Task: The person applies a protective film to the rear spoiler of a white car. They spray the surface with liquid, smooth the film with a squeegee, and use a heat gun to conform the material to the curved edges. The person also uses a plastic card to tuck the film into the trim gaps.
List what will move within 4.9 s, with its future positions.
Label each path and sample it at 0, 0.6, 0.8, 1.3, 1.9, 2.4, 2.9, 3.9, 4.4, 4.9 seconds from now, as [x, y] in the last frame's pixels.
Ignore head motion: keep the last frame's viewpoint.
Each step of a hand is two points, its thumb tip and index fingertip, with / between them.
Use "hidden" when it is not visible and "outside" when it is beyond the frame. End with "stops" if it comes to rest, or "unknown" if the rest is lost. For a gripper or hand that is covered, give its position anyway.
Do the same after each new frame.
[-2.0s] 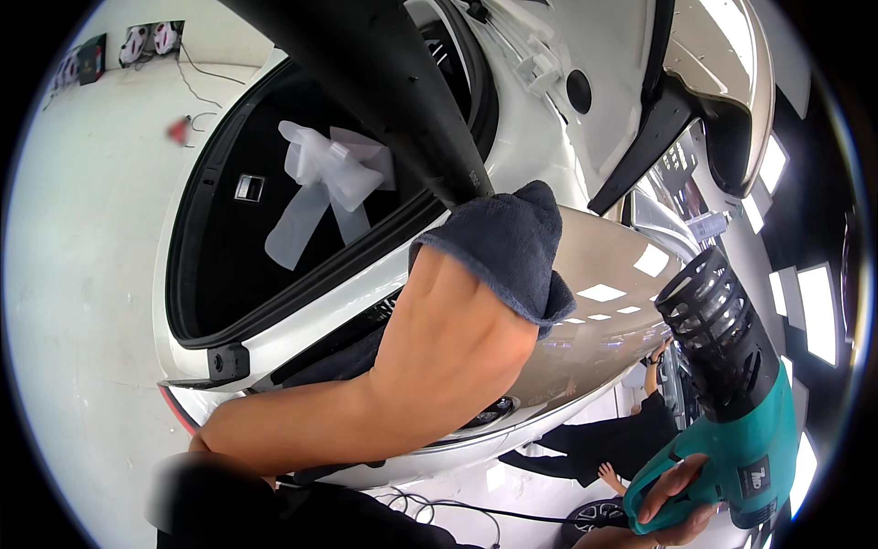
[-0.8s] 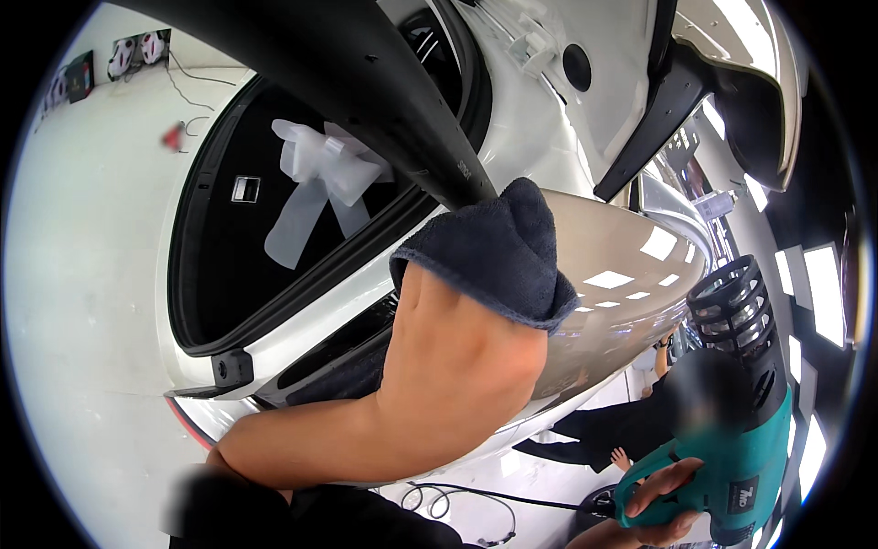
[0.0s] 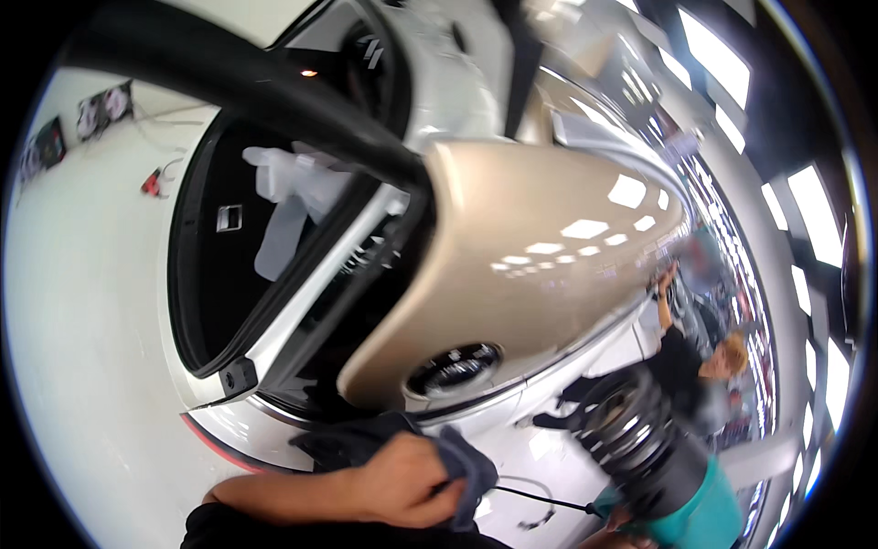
teal heat gun: [679, 497] outside outside [392, 541] stops
dark gray microfiber cloth: [398, 450] [376, 508] [358, 508] [427, 539] [419, 524] [700, 303] [570, 108] stops
left hand: [471, 502]/[448, 495] [382, 521]/[384, 512] [343, 519]/[350, 508] [444, 539]/[444, 532] outside/[464, 533] [268, 482]/[282, 465] [172, 359]/[181, 349] [357, 146]/[367, 132] [355, 145]/[355, 133] [292, 45]/[285, 42]
right hand: [697, 515]/[699, 473] outside outside outside [428, 548]/[417, 528] [702, 179]/[696, 167] [380, 511]/[374, 511] [601, 347]/[600, 346] [629, 306]/[628, 305] [335, 528]/[326, 532]

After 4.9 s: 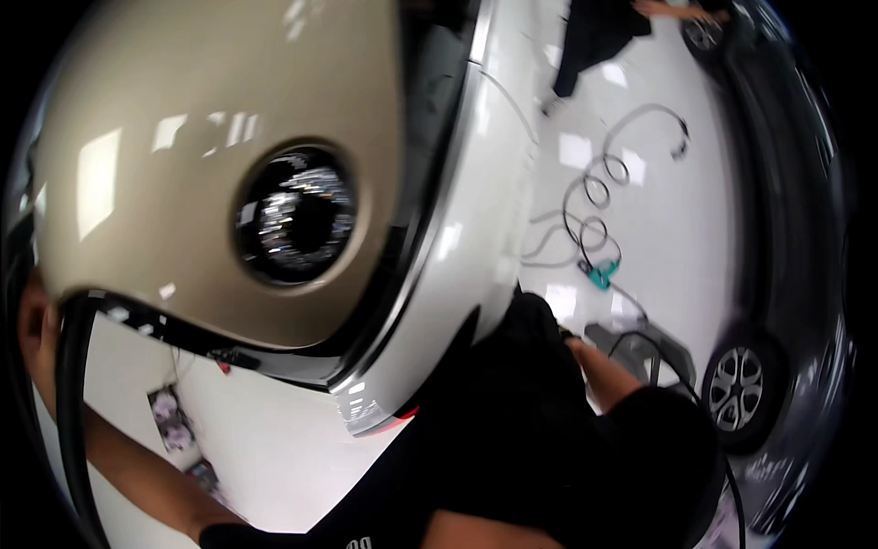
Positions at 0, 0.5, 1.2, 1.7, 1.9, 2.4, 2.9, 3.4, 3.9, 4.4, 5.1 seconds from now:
left hand: [51, 325]/[53, 326] [50, 309]/[54, 305] [59, 286]/[71, 268] [50, 302]/[64, 278] [55, 297]/[71, 274] [52, 294]/[59, 263] [43, 299]/[46, 282] [28, 276]/[32, 259] unknown
right hand: [551, 328]/[550, 339] [547, 331]/[549, 337] [633, 236]/[632, 226] unknown

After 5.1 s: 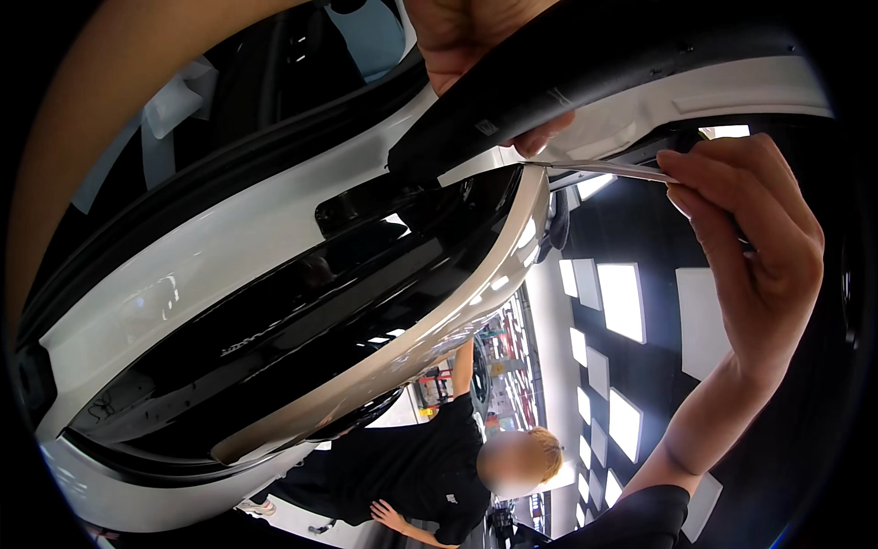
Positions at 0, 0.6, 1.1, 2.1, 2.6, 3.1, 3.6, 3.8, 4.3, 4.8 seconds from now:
slim silver utility knife: [617, 170] [610, 168] [614, 170] [618, 195] [610, 185] [603, 192] [602, 197] [597, 195] [599, 192] [614, 182]
left hand: [550, 142]/[540, 144] [555, 139]/[547, 140] [549, 140]/[543, 140] [530, 129]/[528, 131] [523, 117]/[524, 124] [516, 118]/[520, 126] [521, 127]/[525, 136] [516, 130]/[521, 140] [520, 125]/[524, 138] [532, 53]/[513, 77]
right hand: [694, 191]/[675, 167] [694, 189]/[673, 167] [700, 196]/[678, 174] [702, 223]/[693, 205] [695, 215]/[679, 196] [690, 229]/[671, 209] [676, 239]/[663, 213] [668, 238]/[658, 211] [671, 232]/[657, 206] [692, 254]/[689, 230]

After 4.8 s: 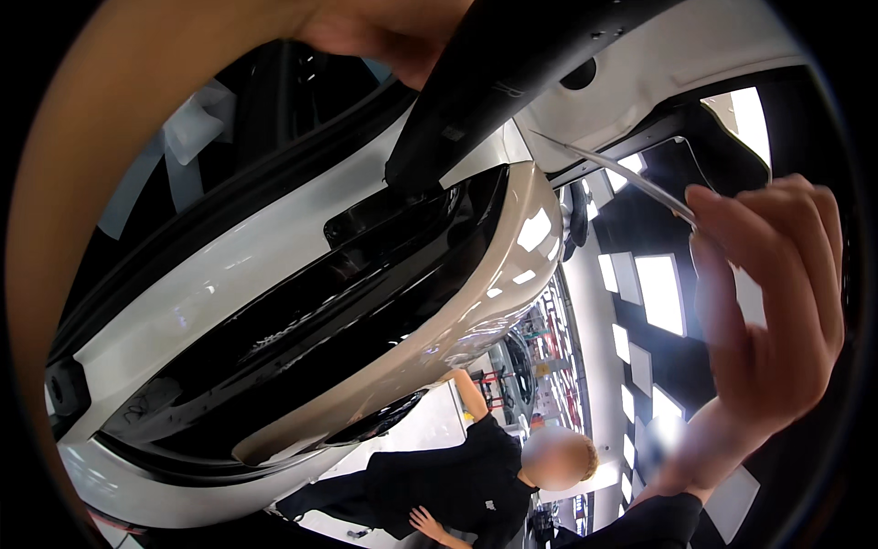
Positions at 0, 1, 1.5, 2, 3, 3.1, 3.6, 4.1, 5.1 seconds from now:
teal heat gun: hidden hidden [229, 544] [229, 544] [229, 544] [229, 544] [213, 539] outside outside
dark gray microfiber cloth: [576, 217] [576, 217] [567, 197] [359, 423] outside outside outside outside hidden
slim silver utility knife: [631, 177] [280, 526] hidden hidden hidden hidden hidden hidden hidden
right hand: [722, 254]/[716, 227] [290, 544]/[275, 527] outside outside outside outside [219, 548]/[217, 547] outside outside

